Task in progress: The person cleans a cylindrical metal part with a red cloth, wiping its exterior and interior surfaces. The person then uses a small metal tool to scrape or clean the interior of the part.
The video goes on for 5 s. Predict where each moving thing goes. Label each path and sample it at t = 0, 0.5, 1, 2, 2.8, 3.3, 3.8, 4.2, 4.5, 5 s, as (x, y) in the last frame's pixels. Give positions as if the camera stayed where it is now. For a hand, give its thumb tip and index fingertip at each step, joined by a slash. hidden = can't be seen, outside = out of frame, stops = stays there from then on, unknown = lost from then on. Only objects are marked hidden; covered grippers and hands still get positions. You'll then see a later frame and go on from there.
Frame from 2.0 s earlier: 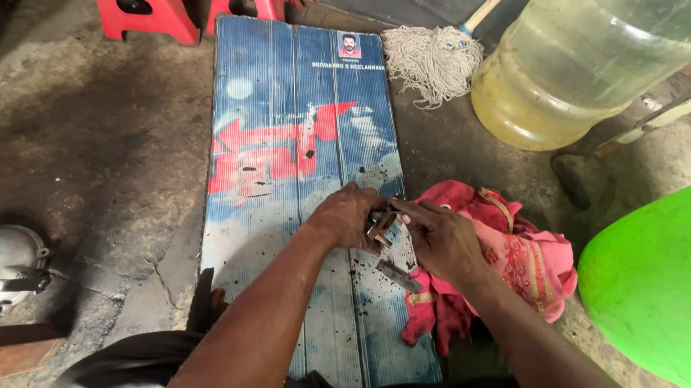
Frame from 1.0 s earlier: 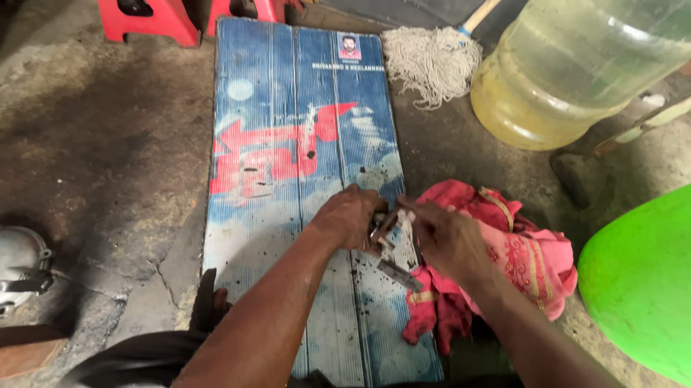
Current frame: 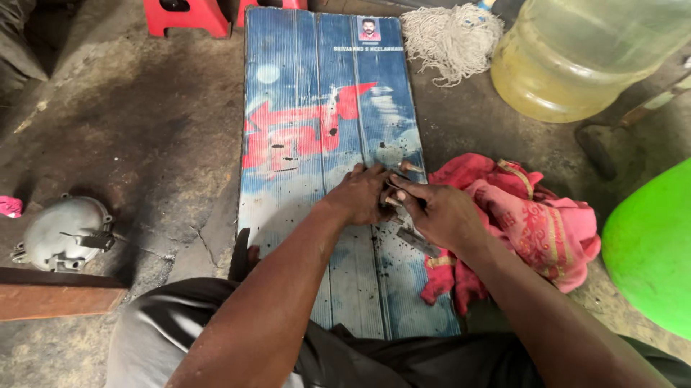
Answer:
cylindrical metal part with flange and studs: (390, 194) (382, 205) (382, 205) (382, 205) (381, 185) (375, 189) (380, 191) stops
small metal scraping tool: (392, 180) (394, 188) (387, 190) (377, 194) (370, 186) (375, 189) (375, 194) (392, 166) (399, 170) (408, 176)
left hand: (388, 220)/(393, 182) (373, 229)/(361, 166) (254, 339)/(224, 317) (337, 336)/(319, 275) (379, 213)/(380, 172) (368, 217)/(374, 175) (371, 218)/(378, 183) (371, 220)/(378, 178) (371, 216)/(378, 177) (368, 223)/(379, 183)
right hand: (399, 202)/(392, 185) (398, 203)/(392, 190) (395, 209)/(387, 191) (390, 218)/(376, 193) (389, 202)/(375, 183) (398, 202)/(394, 194) (411, 209)/(410, 210) (392, 199)/(385, 183) (402, 193)/(397, 183) (417, 185)/(414, 172)

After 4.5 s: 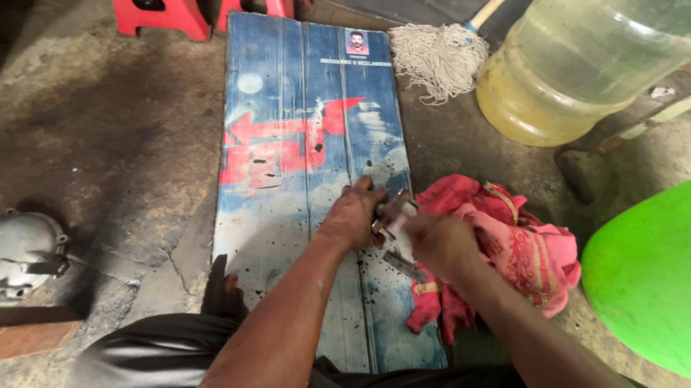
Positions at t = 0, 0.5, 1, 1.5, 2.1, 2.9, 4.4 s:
small metal scraping tool: (406, 197) (415, 202) hidden hidden (380, 215) (405, 199) hidden
right hand: (409, 220)/(402, 208) (424, 213)/(421, 198) (401, 226)/(396, 216) (404, 226)/(398, 219) (411, 242)/(412, 235) (410, 224)/(408, 222) (406, 224)/(398, 207)

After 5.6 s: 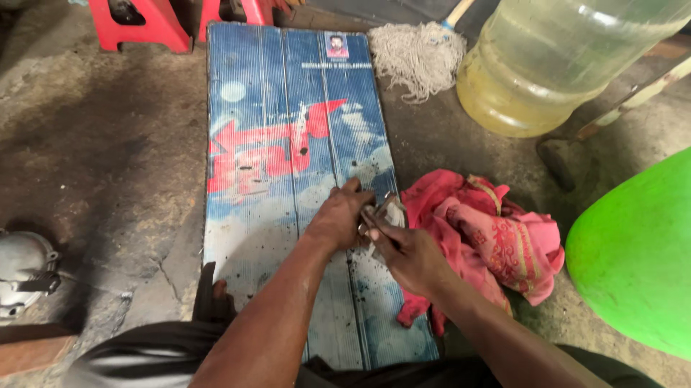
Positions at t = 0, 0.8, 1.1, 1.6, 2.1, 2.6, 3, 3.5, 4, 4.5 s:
small metal scraping tool: (366, 216) (390, 195) (386, 200) (379, 207) (370, 215) (370, 215) (369, 216) (367, 213) stops
left hand: (362, 241)/(373, 200) (365, 243)/(372, 204) (361, 242)/(371, 203) (360, 239)/(371, 199) (362, 241)/(375, 199) (364, 240)/(374, 200) (363, 243)/(374, 202) (369, 225)/(368, 183) (368, 219)/(369, 198) (365, 221)/(370, 198)
right hand: (398, 232)/(389, 221) (395, 227)/(390, 222) (389, 219)/(384, 208) (389, 224)/(383, 209) (394, 229)/(383, 216) (385, 222)/(381, 215) (396, 227)/(386, 220) (452, 185)/(441, 200) (371, 218)/(363, 208) (377, 226)/(369, 210)

